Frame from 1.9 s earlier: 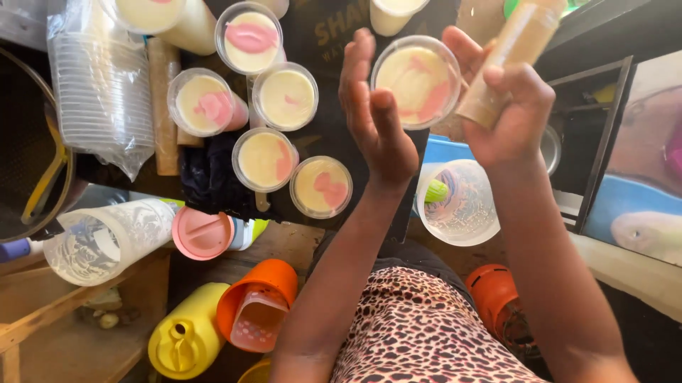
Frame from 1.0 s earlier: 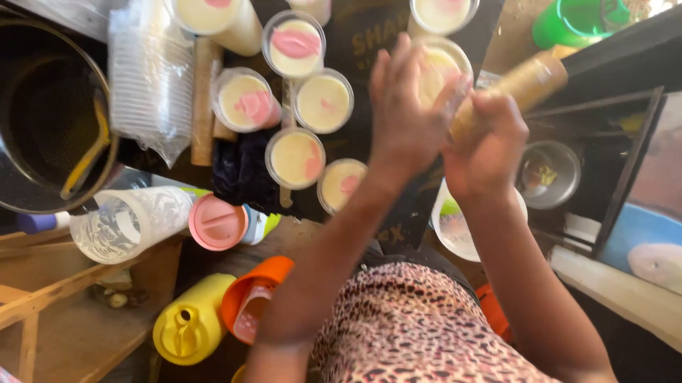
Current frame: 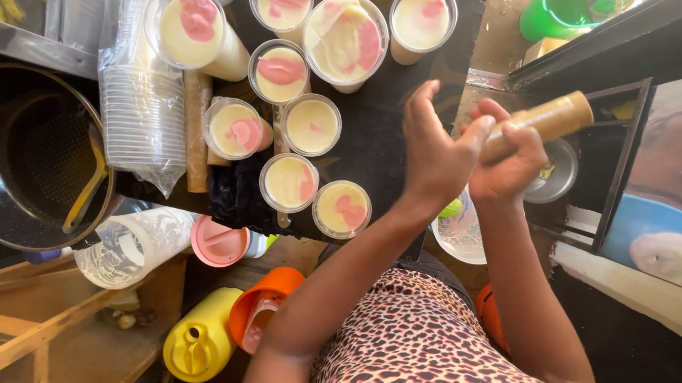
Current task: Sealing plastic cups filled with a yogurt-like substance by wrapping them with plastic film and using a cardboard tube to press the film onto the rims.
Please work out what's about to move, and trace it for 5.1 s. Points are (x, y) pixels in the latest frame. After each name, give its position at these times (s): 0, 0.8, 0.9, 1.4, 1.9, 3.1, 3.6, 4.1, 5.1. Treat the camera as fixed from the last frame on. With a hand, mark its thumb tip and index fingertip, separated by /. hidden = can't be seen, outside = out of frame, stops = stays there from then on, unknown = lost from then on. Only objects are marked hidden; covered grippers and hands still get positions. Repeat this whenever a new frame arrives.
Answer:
small plastic cup of yogurt: (422, 23) (433, 60) (434, 89) (430, 115) stops
cardboard roll of plastic film: (530, 128) (541, 224) (544, 214) (532, 206) (528, 217) (488, 217) (496, 216) (507, 212) (497, 220)
left hand: (486, 126)/(436, 85) (453, 72)/(396, 61) (454, 100)/(400, 85) (433, 206)/(439, 195) (477, 245)/(482, 238) (462, 243)/(461, 244) (472, 243)/(446, 252) (475, 245)/(468, 226) (467, 231)/(462, 236)
right hand: (505, 131)/(513, 115) (523, 229)/(522, 212) (529, 221)/(525, 200) (544, 215)/(506, 185) (519, 230)/(505, 193) (485, 203)/(469, 198) (483, 215)/(478, 193) (498, 216)/(493, 190) (495, 220)/(489, 187)

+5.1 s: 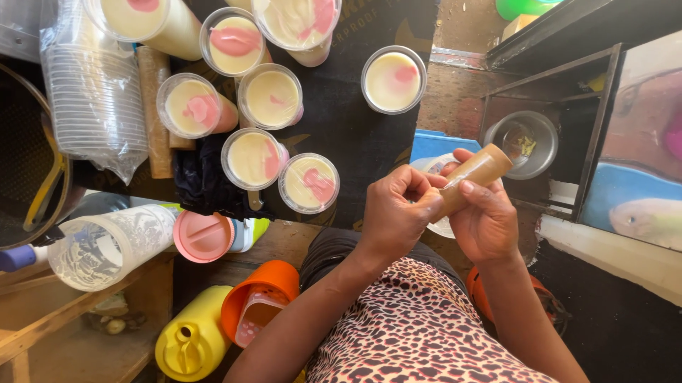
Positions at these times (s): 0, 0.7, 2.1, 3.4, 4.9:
cardboard roll of plastic film: (466, 183) (461, 207) (476, 183) (421, 43) (421, 64)
left hand: (436, 196)/(431, 201) (434, 188)/(430, 188) (420, 151)/(426, 163) (334, 79)/(347, 83) (417, 132)/(400, 124)
right hand: (464, 184)/(459, 153) (459, 202)/(441, 185) (447, 202)/(450, 189) (387, 32)/(400, 45) (394, 42)/(395, 64)

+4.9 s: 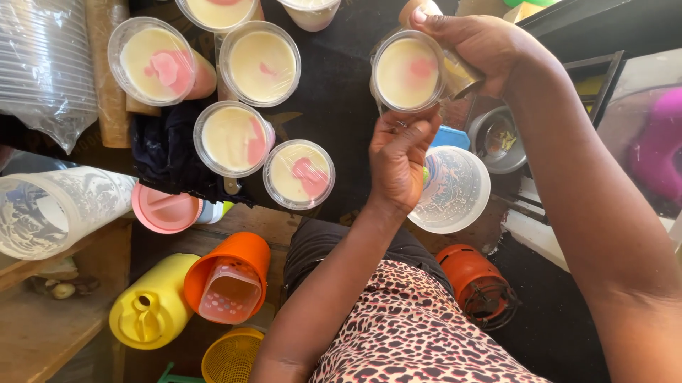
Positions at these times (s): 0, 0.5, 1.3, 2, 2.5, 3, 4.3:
cardboard roll of plastic film: (442, 48) (444, 50) (441, 51) (441, 50) (442, 54) (442, 56) (449, 104)
left hand: (426, 126)/(408, 114) (445, 102)/(439, 98) (448, 87)/(437, 91) (451, 104)/(439, 108) (390, 114)/(395, 111) (391, 121)/(381, 129) (437, 62)/(430, 27)
right hand: (416, 15)/(412, 42) (418, 19)/(411, 33) (412, 18)/(408, 43) (416, 15)/(412, 38) (417, 16)/(413, 41) (412, 16)/(410, 40) (439, 97)/(429, 84)

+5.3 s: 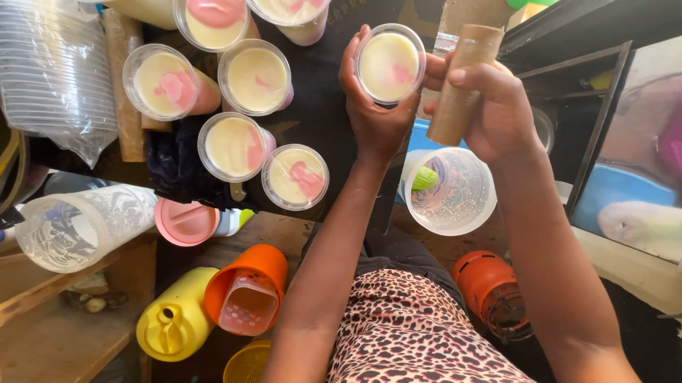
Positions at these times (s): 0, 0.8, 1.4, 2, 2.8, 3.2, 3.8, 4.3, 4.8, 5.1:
cardboard roll of plastic film: (465, 85) (488, 153) (479, 186) (505, 207) (481, 209) (474, 208) (462, 197) (467, 177) stops
left hand: (417, 80)/(356, 42) (454, 202)/(432, 166) (443, 234)/(436, 219) (448, 239)/(424, 227) (479, 234)/(482, 231) (470, 232)/(474, 226) (433, 192)/(432, 205) (439, 187)/(441, 175) (447, 190)/(450, 186) (444, 188)/(450, 167)
right hand: (454, 79)/(445, 63) (496, 175)/(474, 130) (491, 214)/(477, 145) (500, 244)/(514, 178) (449, 231)/(478, 192) (436, 227)/(473, 188) (425, 228)/(467, 185) (442, 202)/(480, 163) (429, 200)/(470, 158) (432, 200)/(476, 161)

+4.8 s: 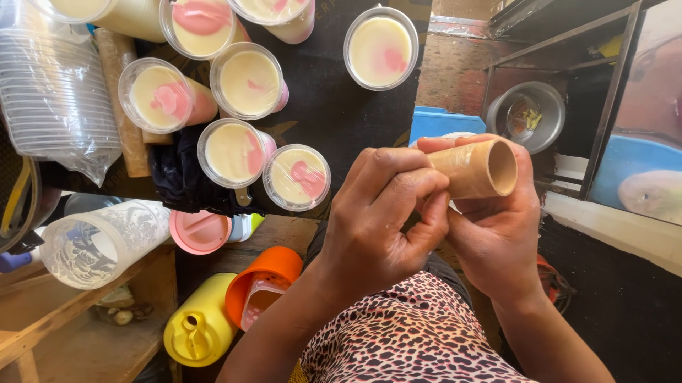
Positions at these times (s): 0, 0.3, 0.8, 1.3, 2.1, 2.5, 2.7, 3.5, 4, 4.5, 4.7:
cardboard roll of plastic film: (460, 172) (461, 174) (449, 180) (447, 157) (441, 142) (445, 151) (450, 132) (444, 152) (453, 161) (438, 167) (438, 169)
left hand: (439, 185)/(442, 181) (435, 185)/(439, 163) (420, 168)/(401, 190) (451, 188)/(440, 136) (417, 148)/(418, 140) (412, 135)/(402, 147) (420, 152)/(417, 153) (409, 157)/(400, 165) (446, 186)/(444, 172) (416, 172)/(412, 169) (401, 163)/(391, 177)
right hand: (424, 197)/(462, 150) (427, 197)/(468, 153) (409, 212)/(447, 154) (416, 189)/(454, 136) (396, 173)/(443, 120) (408, 193)/(441, 135) (425, 171)/(449, 122) (414, 195)/(439, 140) (418, 180)/(450, 135) (402, 202)/(438, 144) (397, 204)/(433, 148)

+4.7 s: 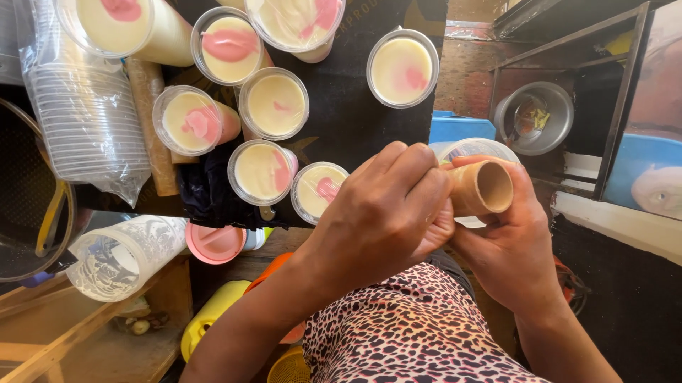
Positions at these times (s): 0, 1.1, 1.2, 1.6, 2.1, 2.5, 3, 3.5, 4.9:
cardboard roll of plastic film: (471, 188) (437, 191) (441, 185) (449, 176) (443, 163) (439, 180) (453, 185) (447, 175) (455, 183)
left hand: (436, 185)/(428, 199) (410, 158)/(409, 158) (426, 172)/(414, 153) (425, 181)/(429, 179) (412, 189)/(414, 187) (392, 166)/(398, 177) (414, 168)/(415, 176) (380, 168)/(387, 173) (428, 180)/(427, 186)
right hand: (428, 220)/(461, 166) (435, 188)/(425, 157) (438, 176)/(431, 153) (437, 184)/(443, 144) (444, 154)/(434, 133) (441, 163)/(418, 141) (438, 172)/(437, 148) (433, 153)/(442, 139) (436, 164)/(427, 138)

